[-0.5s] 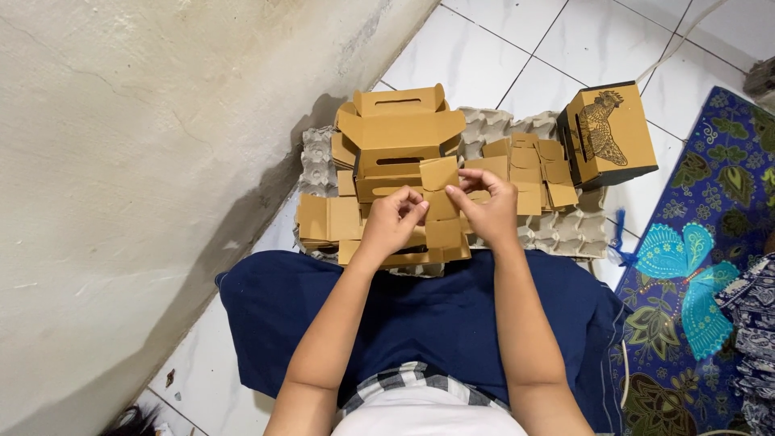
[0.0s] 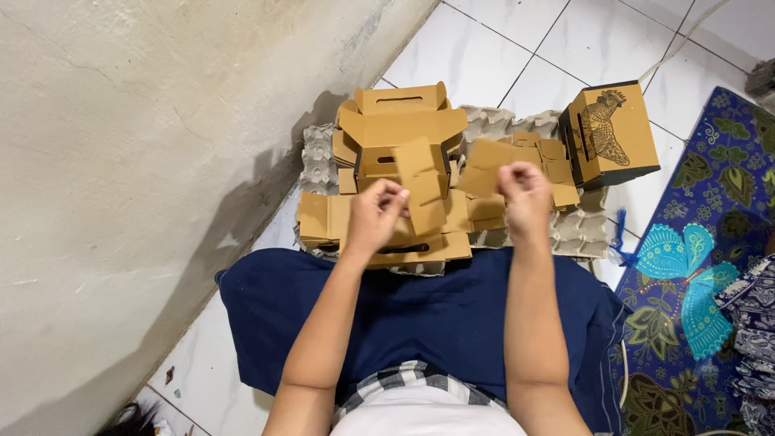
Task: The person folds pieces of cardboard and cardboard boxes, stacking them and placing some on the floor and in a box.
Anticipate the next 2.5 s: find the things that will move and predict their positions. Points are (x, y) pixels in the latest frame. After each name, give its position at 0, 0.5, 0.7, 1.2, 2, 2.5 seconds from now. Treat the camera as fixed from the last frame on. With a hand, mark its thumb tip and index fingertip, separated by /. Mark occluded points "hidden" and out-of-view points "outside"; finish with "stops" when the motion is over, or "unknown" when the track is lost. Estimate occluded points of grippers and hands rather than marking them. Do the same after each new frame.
slotted cardboard divider strip: (420, 185) (392, 157) (407, 149) (403, 140) (404, 183) (407, 186)
left hand: (405, 194)/(407, 194) (378, 171)/(376, 172) (394, 165)/(391, 166) (368, 192)/(359, 174) (379, 197)/(379, 169) (383, 193)/(387, 184)
right hand: (498, 169)/(504, 168) (493, 165)/(495, 161) (433, 175)/(439, 160) (443, 156)/(438, 154) (439, 180)/(433, 182) (438, 185)/(435, 184)

